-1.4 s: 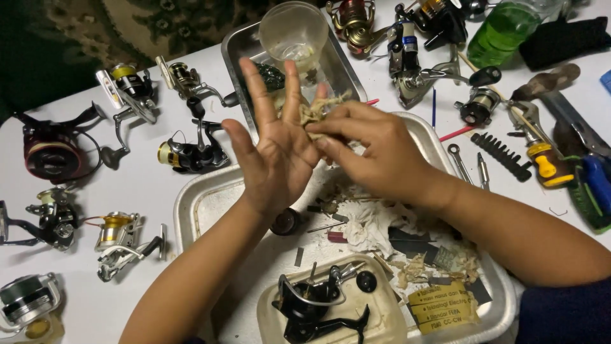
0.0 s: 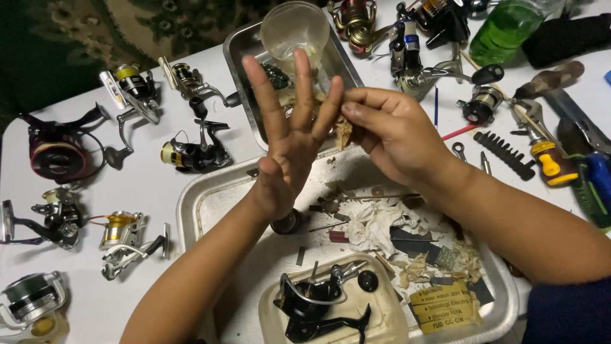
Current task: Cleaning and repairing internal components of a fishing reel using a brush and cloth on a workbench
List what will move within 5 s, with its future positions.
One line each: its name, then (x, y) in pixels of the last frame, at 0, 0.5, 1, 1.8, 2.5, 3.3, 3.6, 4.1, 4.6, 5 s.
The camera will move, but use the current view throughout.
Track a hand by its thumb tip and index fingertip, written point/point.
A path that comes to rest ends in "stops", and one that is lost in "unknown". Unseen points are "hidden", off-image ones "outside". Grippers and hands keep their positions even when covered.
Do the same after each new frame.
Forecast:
stained beige rag: (342, 130) (310, 118) (318, 188) (350, 162) (336, 173) stops
small brown washer: (377, 192) (377, 192) (377, 192) hidden hidden hidden (293, 191) (288, 206) (283, 220) (280, 230)
left hand: (261, 161)/(247, 70) (240, 162)/(217, 67) (283, 142)/(346, 133) (261, 200)/(264, 179) (257, 200)/(256, 192) (280, 235)/(281, 193) (293, 240)/(286, 205) (298, 247)/(289, 223) (297, 252)/(289, 218) (293, 260)/(281, 194)
right hand: (347, 111)/(329, 100) (325, 151)/(312, 146) (335, 155)/(311, 133) (379, 193)/(373, 194) (355, 155)/(351, 157) (316, 164)/(314, 163) (302, 188)/(297, 186) (292, 228)/(284, 224) (292, 232)/(283, 231) (300, 229)/(288, 225)

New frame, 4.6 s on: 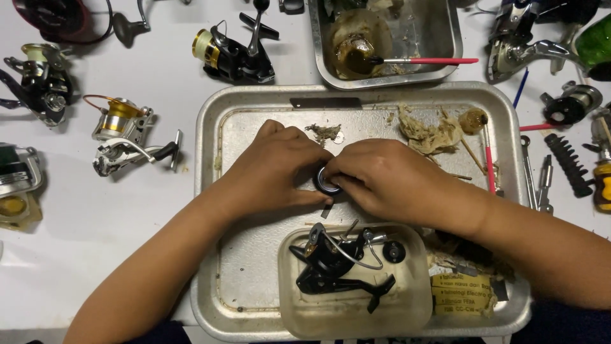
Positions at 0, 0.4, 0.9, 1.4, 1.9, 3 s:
small brown washer: (338, 167) (328, 178) (329, 177) (331, 178) (331, 178) hidden
small silver washer: (339, 138) (339, 138) (339, 138) (339, 138) (340, 138) (328, 177)
small greasy cloth scrap: (324, 132) (324, 132) (324, 132) (327, 130) (313, 124) (308, 126)
left hand: (329, 205)/(330, 167) (329, 213)/(336, 138) (295, 169)/(308, 150) (325, 173)/(326, 141) (314, 137)/(306, 134) (298, 122)/(300, 127)
right hand: (335, 183)/(325, 178) (348, 182)/(335, 174) (347, 179)/(335, 176) (348, 137)/(352, 129) (343, 138)/(346, 128) (342, 172)/(335, 174)

